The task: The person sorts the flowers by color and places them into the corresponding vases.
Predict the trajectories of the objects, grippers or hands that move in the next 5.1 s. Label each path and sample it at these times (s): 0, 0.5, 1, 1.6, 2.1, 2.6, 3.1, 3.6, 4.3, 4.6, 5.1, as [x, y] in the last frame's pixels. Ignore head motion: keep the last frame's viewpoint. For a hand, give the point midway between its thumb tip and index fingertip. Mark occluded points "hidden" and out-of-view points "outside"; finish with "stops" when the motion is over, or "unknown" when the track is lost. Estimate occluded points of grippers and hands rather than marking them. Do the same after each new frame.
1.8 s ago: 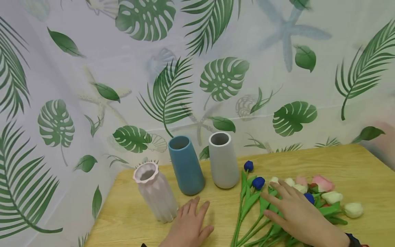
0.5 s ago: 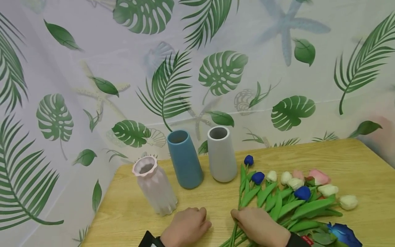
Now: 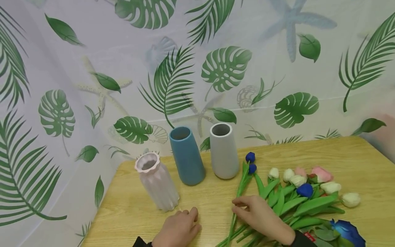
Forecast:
blue tulip: [241, 192] [240, 190] [245, 189] [244, 190] [246, 190] [259, 185] [280, 203] [257, 223] [225, 186] [214, 153] [181, 137]
left hand: [204, 217] [204, 212] [193, 174] [190, 160] [193, 161] unknown
right hand: [234, 200] [238, 190] [238, 188] [236, 191] [236, 191] [240, 187] [243, 185] [226, 179] [200, 149] [198, 135] [198, 137]

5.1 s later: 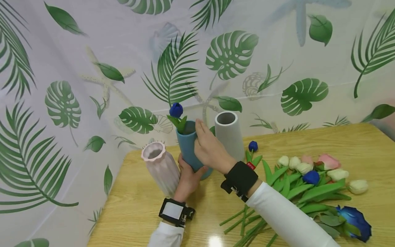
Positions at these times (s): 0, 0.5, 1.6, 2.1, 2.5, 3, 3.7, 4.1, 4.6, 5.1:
blue tulip: [251, 158] [251, 158] [251, 158] [251, 158] [251, 158] [252, 173] [251, 172] [250, 172] [248, 169] [245, 166]
right hand: [203, 127] [204, 129] [224, 162] [233, 162] [240, 165] [244, 182] [248, 184] [249, 182] [246, 174] [238, 161]

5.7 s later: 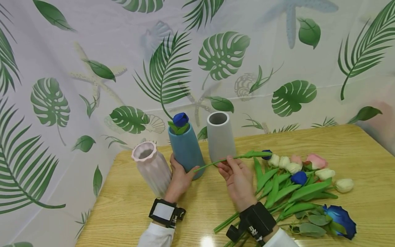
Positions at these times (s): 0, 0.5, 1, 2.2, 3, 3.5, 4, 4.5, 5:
blue tulip: [236, 158] [249, 152] [269, 162] hidden [186, 123] stops
blue rose with leaves: [320, 220] [320, 220] [320, 220] [320, 220] [320, 220] [320, 220] [320, 220] [311, 205] [317, 207]
right hand: [231, 155] [226, 150] [224, 150] unknown

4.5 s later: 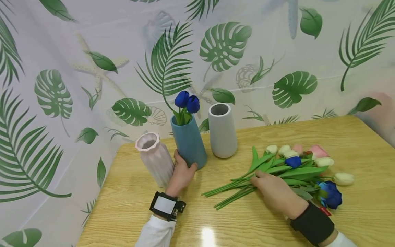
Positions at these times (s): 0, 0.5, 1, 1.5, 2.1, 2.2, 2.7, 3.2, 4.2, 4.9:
blue rose with leaves: [310, 191] [315, 194] [318, 195] [301, 177] [305, 177] [307, 173] [256, 154] [249, 160] [266, 141] [259, 131]
left hand: [192, 153] [192, 153] [193, 153] [192, 153] [193, 154] [193, 153] [193, 153] [193, 153] [193, 152] [194, 145]
right hand: [256, 182] [261, 181] [265, 176] [255, 166] [271, 166] [269, 168] [253, 171] [246, 169] [240, 155] [218, 127]

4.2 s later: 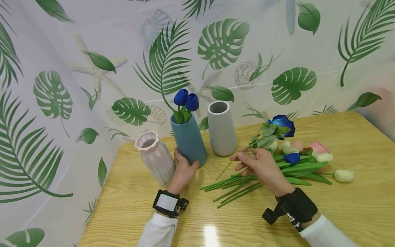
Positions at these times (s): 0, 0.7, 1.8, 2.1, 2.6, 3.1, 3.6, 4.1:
blue rose with leaves: [264, 139] [252, 129] [200, 105] [193, 103] stops
blue tulip: [278, 165] [278, 165] [278, 165] [278, 165] [278, 165] [278, 165] [266, 166] [263, 163]
right hand: [239, 152] [216, 125] [206, 126] [203, 121] [206, 133] [221, 160] [242, 173] [235, 167]

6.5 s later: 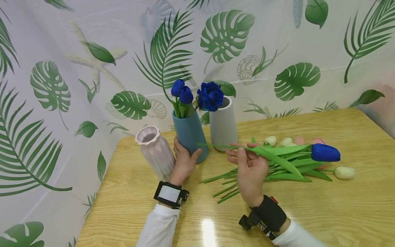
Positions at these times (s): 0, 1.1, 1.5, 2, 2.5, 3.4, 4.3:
blue tulip: [272, 151] [228, 158] [217, 123] [187, 101] [185, 108] stops
left hand: [195, 140] [194, 140] [194, 140] [194, 140] [194, 140] [191, 145] [203, 162]
right hand: [245, 145] [206, 132] [200, 118] [193, 114] [191, 118] [234, 167] [242, 167]

